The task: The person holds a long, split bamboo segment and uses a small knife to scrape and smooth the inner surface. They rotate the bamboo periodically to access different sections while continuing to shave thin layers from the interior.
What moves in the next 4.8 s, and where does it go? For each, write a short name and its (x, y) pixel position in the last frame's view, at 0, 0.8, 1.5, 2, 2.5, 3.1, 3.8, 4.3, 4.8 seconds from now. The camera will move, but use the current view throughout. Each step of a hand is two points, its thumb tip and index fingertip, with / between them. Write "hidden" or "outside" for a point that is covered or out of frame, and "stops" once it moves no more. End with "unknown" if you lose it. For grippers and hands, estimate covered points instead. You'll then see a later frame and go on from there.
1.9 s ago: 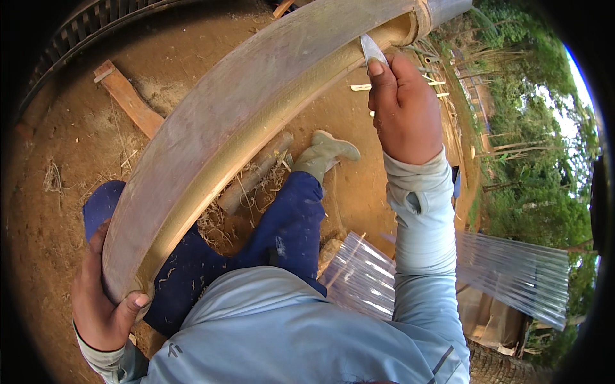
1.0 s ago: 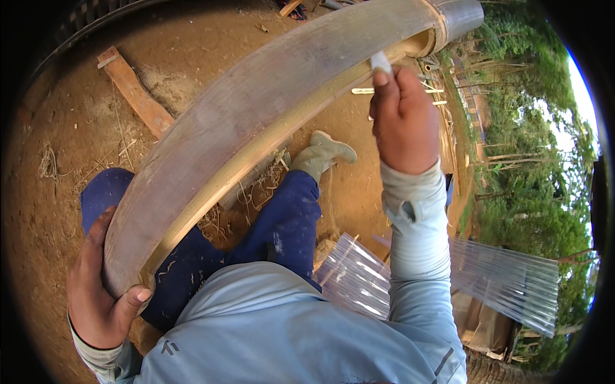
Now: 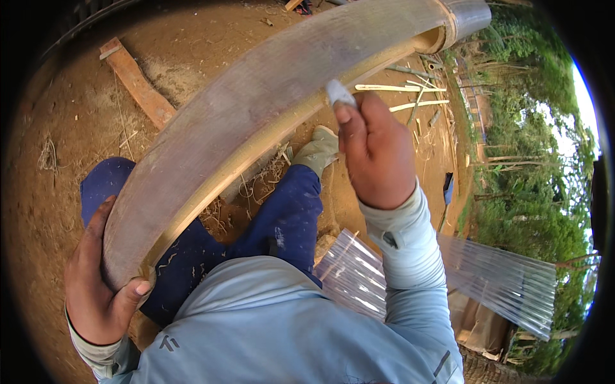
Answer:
hollowed bamboo segment: (250, 115) (252, 116) (263, 97) (254, 95) (249, 90) (241, 92) (239, 92) (238, 90) (227, 95)
small carving knife: (343, 98) (330, 108) (411, 50) (354, 77) (336, 95) (351, 73) (310, 115) (337, 105) (332, 89)
left hand: (153, 281)/(102, 202) (150, 279)/(103, 201) (143, 278)/(100, 200) (140, 273)/(98, 199) (137, 276)/(97, 202) (133, 276)/(96, 202) stops
right hand: (345, 101)/(356, 117) (326, 120)/(337, 133) (401, 61)/(393, 74) (360, 84)/(364, 99) (348, 99)/(353, 110) (336, 98)/(340, 111) (315, 127)/(326, 132) (341, 114)/(336, 129) (331, 107)/(332, 121)

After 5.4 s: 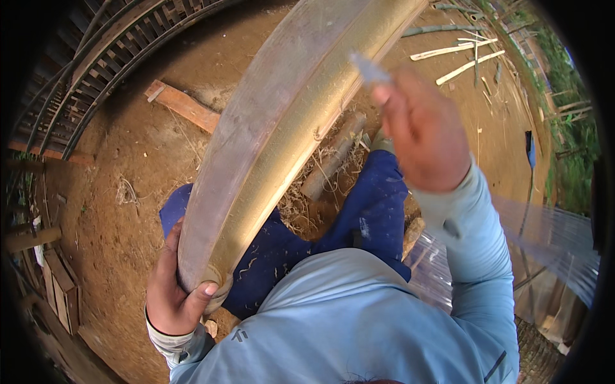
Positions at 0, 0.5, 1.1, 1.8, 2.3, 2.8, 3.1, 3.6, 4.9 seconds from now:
hollowed bamboo segment: (274, 111) (275, 112) (274, 116) (275, 115) (280, 112) (272, 102) (263, 98) (262, 88) (279, 57)
small carving knife: (373, 75) (333, 120) (367, 82) (332, 132) (339, 116) (381, 149) (338, 127) (269, 212) (381, 65)
left hand: (218, 283)/(177, 225) (225, 282)/(174, 223) (227, 284)/(176, 224) (231, 282)/(176, 222) (232, 283)/(176, 223) (202, 278)/(175, 218) (190, 276)/(181, 214) (183, 273)/(182, 216) (188, 272)/(183, 213)
right hand: (371, 102)/(384, 114) (352, 128)/(362, 131) (367, 110)/(383, 114) (347, 130)/(360, 134) (343, 139)/(352, 145) (351, 158)/(372, 102) (341, 135)/(330, 77) (288, 208)/(255, 180) (376, 76)/(388, 9)

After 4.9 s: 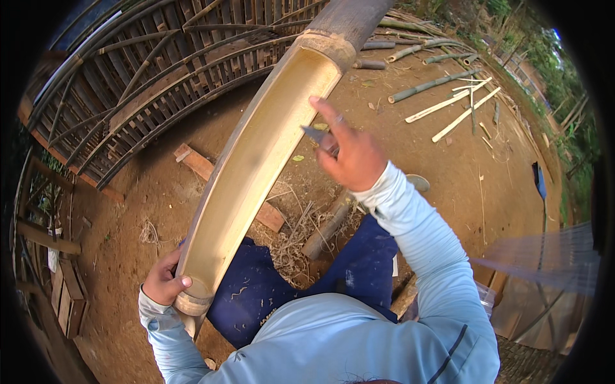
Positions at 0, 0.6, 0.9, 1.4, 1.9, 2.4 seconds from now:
hollowed bamboo segment: (264, 139) (267, 140) (275, 147) (269, 140) (273, 138) (281, 139)
small carving knife: (323, 139) (342, 155) (352, 72) (317, 69) (379, 125) (317, 263)
left hand: (191, 281)/(195, 247) (203, 290)/(194, 249) (214, 293)/(193, 250) (211, 292)/(190, 250) (216, 295)/(189, 252) (235, 312)/(195, 230)
right hand: (325, 147)/(317, 98) (318, 155)/(323, 135) (347, 80)/(347, 64) (341, 72)/(341, 71) (352, 129)/(361, 141) (311, 261)/(310, 265)

